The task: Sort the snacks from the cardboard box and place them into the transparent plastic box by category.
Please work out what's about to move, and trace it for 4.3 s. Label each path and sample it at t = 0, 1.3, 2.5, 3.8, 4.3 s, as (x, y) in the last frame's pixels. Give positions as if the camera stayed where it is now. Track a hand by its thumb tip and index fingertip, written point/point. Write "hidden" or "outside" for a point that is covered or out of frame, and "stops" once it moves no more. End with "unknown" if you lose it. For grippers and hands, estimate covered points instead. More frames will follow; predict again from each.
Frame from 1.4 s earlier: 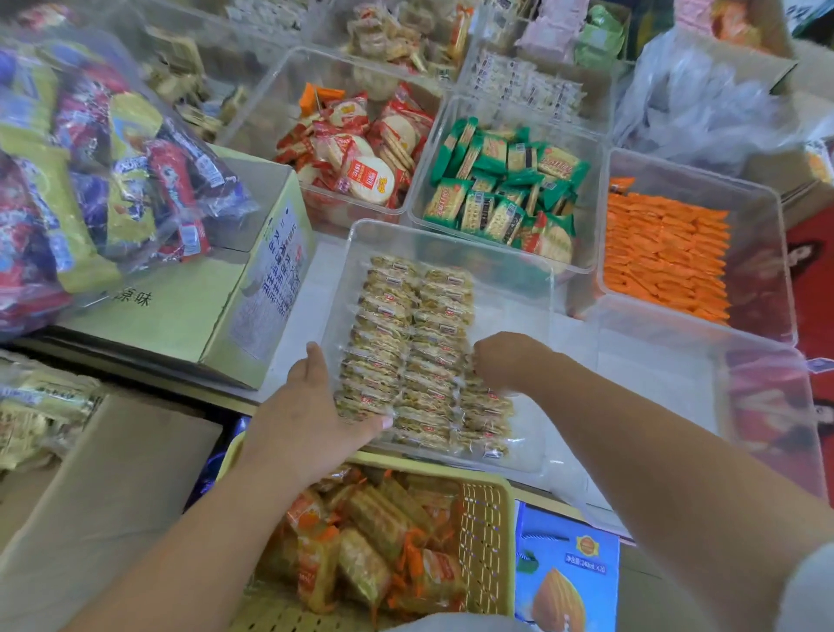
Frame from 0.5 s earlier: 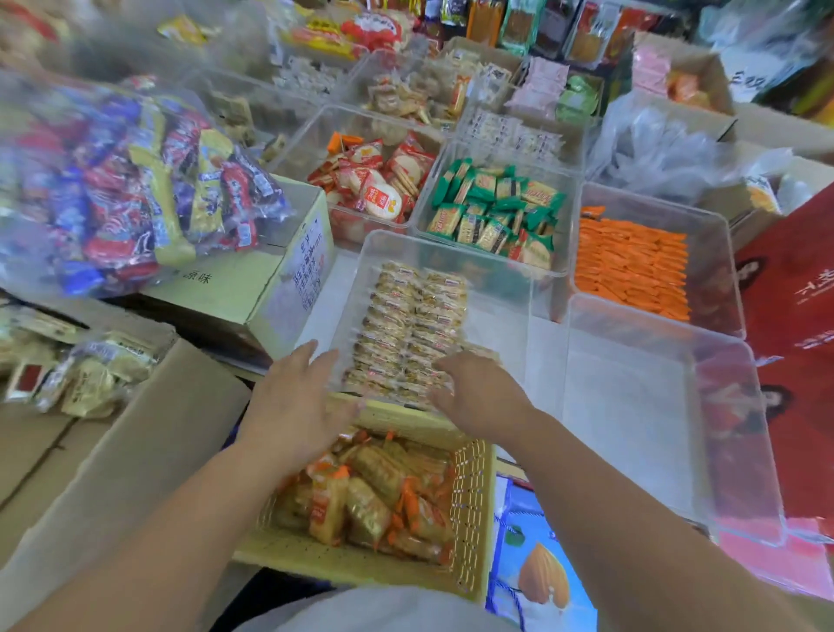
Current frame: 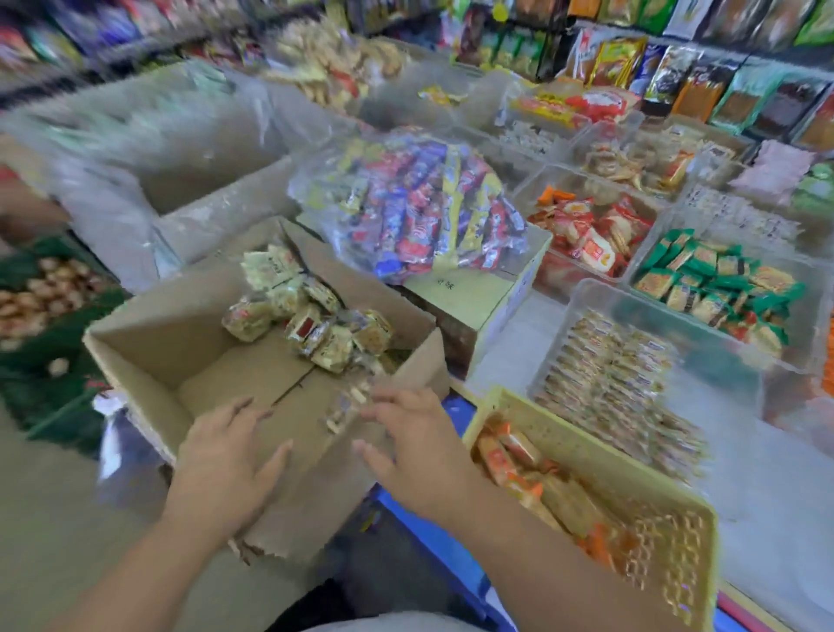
open brown cardboard box: (267, 384) (268, 368) (264, 381) (356, 388) (356, 388)
pale yellow cracker packet: hidden hidden (261, 362) (575, 393) (624, 447)
pale yellow cracker packet: (270, 267) (284, 265) (239, 281) (485, 365) (578, 400)
pale yellow cracker packet: hidden hidden (198, 387) (479, 430) (541, 471)
left hand: (290, 444)/(268, 428) (311, 291)/(277, 294) (250, 374)/(261, 349) (460, 319)/(496, 343) (573, 404)/(572, 408)
right hand: (357, 442)/(363, 418) (306, 378)/(335, 381) (287, 350)/(323, 328) (597, 395)/(598, 396) (649, 518)/(664, 445)

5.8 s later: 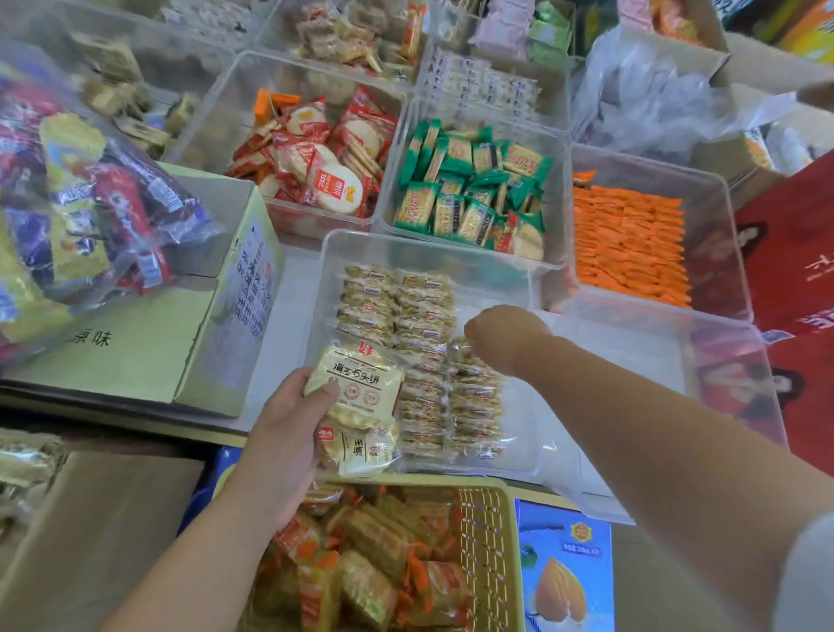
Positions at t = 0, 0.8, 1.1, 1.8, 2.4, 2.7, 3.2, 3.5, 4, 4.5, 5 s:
pale yellow cracker packet: (357, 383) (379, 399) (426, 433) (482, 324) (466, 346) (474, 340) (474, 340) (474, 340) (474, 340) (474, 340) hidden
pale yellow cracker packet: (358, 444) (351, 477) (382, 509) (366, 441) (367, 434) (368, 426) (431, 438) (454, 383) (481, 304) (470, 328) (477, 331)
left hand: (336, 385)/(347, 377) (353, 396)/(370, 393) (387, 378)/(418, 404) (343, 387)/(360, 377) (339, 396)/(351, 376) (337, 405)/(346, 373) (420, 396)/(432, 367) (412, 394)/(390, 342) (330, 387)/(292, 316) (335, 379)/(297, 307) (339, 382)/(298, 304)
right hand: (490, 339)/(488, 346) (443, 397)/(429, 338) (446, 445)/(432, 400) (506, 320)/(483, 315) (481, 339)/(473, 337) (450, 344)/(453, 333) (396, 459)/(408, 390) (465, 391)/(446, 368) (500, 308)/(469, 298) (474, 321)/(467, 321) (448, 383)/(463, 346)

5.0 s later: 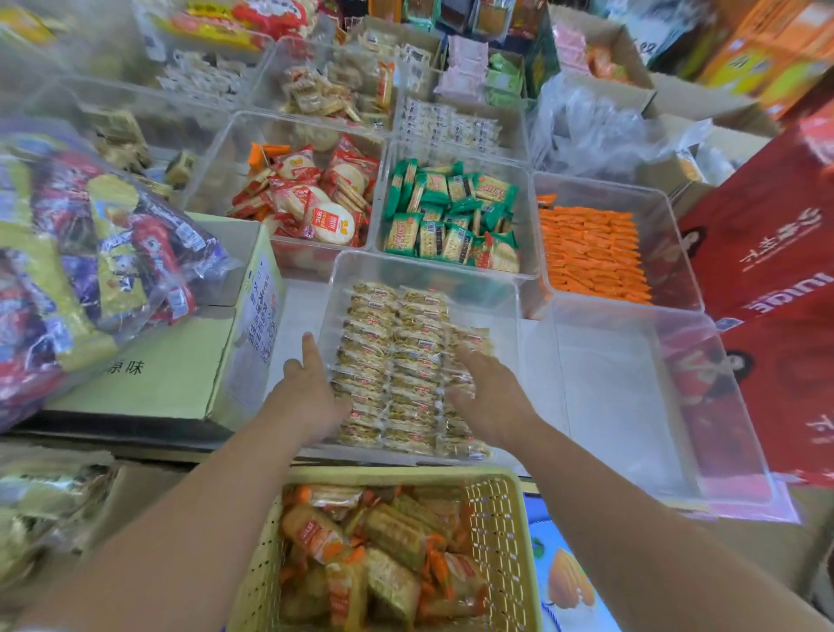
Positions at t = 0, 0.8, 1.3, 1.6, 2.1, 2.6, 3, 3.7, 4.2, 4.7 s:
open brown cardboard box: (72, 521) (72, 521) outside outside outside outside outside outside (163, 537) (163, 537)
pale yellow cracker packet: hidden outside outside outside outside outside outside outside outside (438, 555)
left hand: (347, 396)/(305, 326) outside outside outside outside outside outside outside outside (492, 579)/(479, 526)
right hand: (448, 385)/(457, 352) outside outside outside outside outside outside outside outside outside/(568, 615)

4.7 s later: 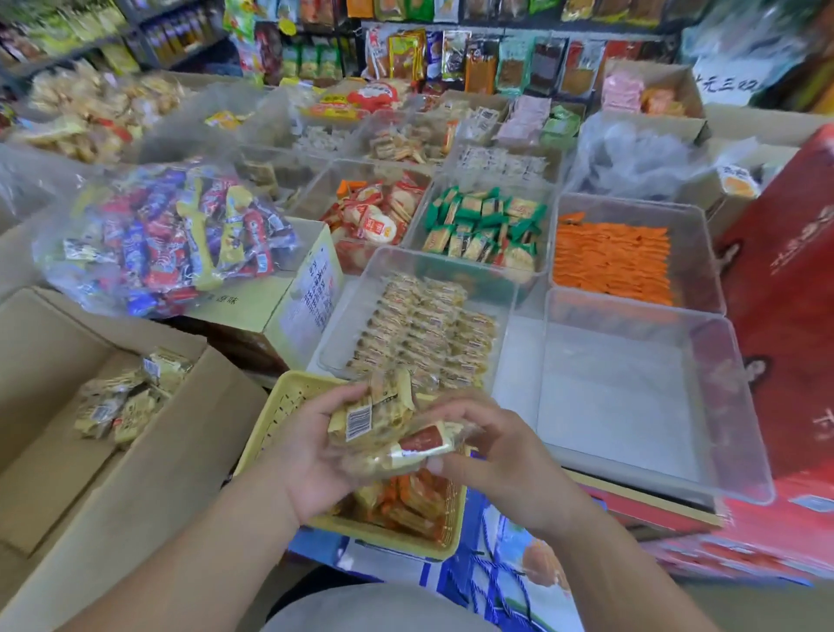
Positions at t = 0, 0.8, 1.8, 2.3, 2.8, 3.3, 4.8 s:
pale yellow cracker packet: (410, 447) (480, 268) (473, 308) (473, 316) (467, 301) stops
pale yellow cracker packet: (371, 412) (384, 337) (388, 340) (387, 339) (383, 339) (440, 338) (475, 288)
left hand: (379, 395)/(400, 392) (390, 321)/(383, 315) (389, 328)/(385, 321) (388, 326)/(384, 319) (368, 310)/(375, 307) (403, 305)/(415, 324) (374, 339)/(337, 307)
right hand: (426, 459)/(420, 421) (487, 276)/(487, 269) (482, 302)/(484, 308) (454, 297)/(471, 306) (437, 311)/(447, 298) (434, 316)/(432, 333) (493, 281)/(480, 278)

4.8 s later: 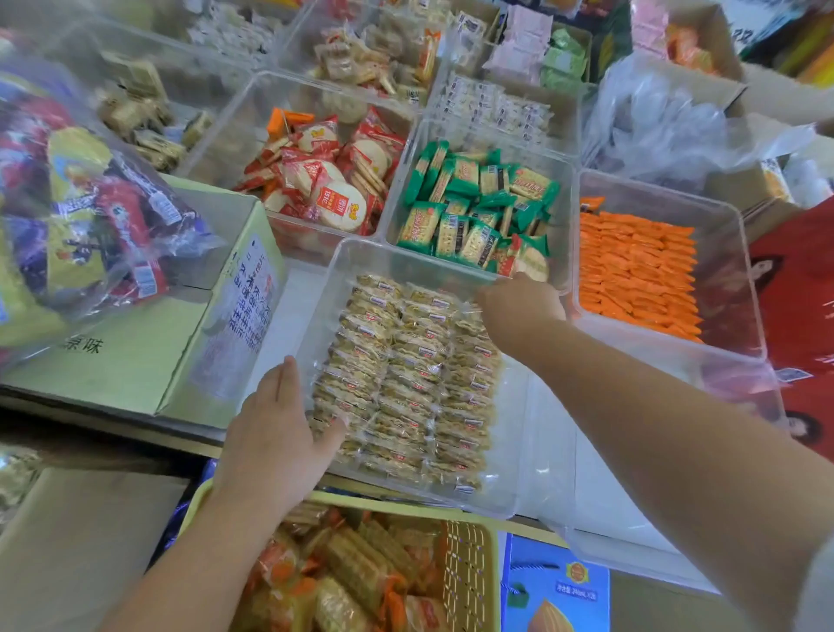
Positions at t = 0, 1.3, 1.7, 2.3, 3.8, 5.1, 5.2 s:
transparent plastic box: (417, 375) (413, 372) (413, 372) (428, 381) (446, 378) stops
open brown cardboard box: (72, 541) (72, 541) (72, 541) (72, 541) outside outside outside
left hand: (346, 406)/(284, 348) (344, 409)/(290, 351) (345, 408)/(289, 351) (342, 415)/(300, 370) outside outside outside
right hand: (509, 308)/(487, 297) (434, 332)/(483, 297) (437, 336)/(485, 304) (443, 354)/(485, 316) outside outside outside

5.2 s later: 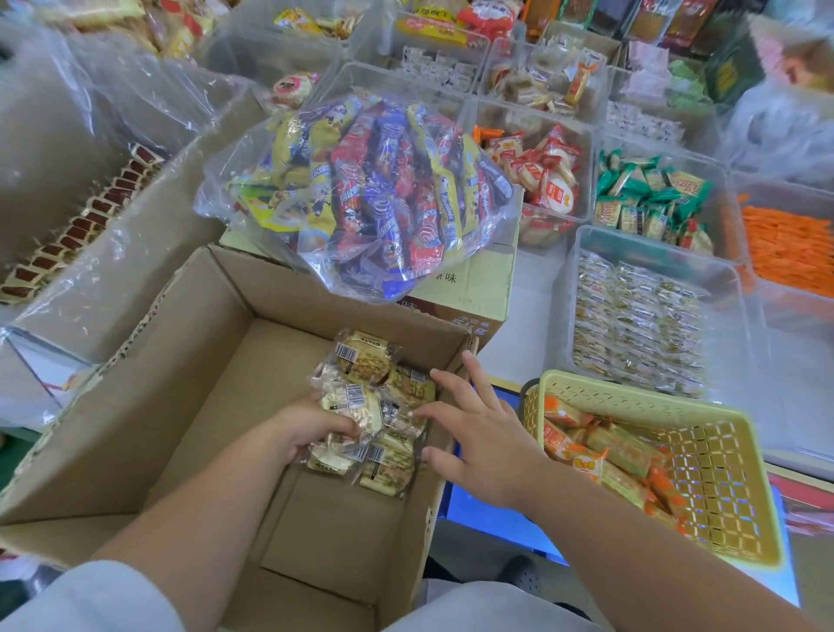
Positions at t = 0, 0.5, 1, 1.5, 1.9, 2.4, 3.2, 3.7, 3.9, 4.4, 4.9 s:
open brown cardboard box: (254, 450) (266, 453) (279, 468) stops
pale yellow cracker packet: (349, 407) (332, 401) (469, 431) (681, 416) (711, 400) (700, 403) (606, 365) (667, 366) hidden hidden hidden
pale yellow cracker packet: (334, 455) (323, 458) (515, 500) (658, 494) (644, 443) (641, 419) (575, 410) (605, 402) (665, 420) (751, 407) (718, 412)
pale yellow cracker packet: hidden hidden (517, 526) (673, 533) (663, 479) (658, 456) (593, 445) (615, 455) (671, 475) (732, 472) (711, 480)
left hand: (365, 436)/(331, 397) (343, 438)/(313, 382) (534, 489)/(469, 431) (703, 516)/(619, 455) (692, 453)/(599, 415) (654, 431)/(625, 407) (594, 415)/(543, 396) (586, 410)/(580, 395) (673, 391)/(632, 398) (752, 390)/(690, 393) (714, 394)/(689, 405)
right hand: (423, 446)/(413, 412) (428, 448)/(416, 413) (610, 398)/(542, 380) (696, 421)/(659, 397) (705, 431)/(732, 397) (693, 437)/(679, 380) (623, 374)/(602, 357) (658, 408)/(651, 337) (688, 427)/(672, 395) (788, 393)/(751, 403) (730, 422)/(742, 389)

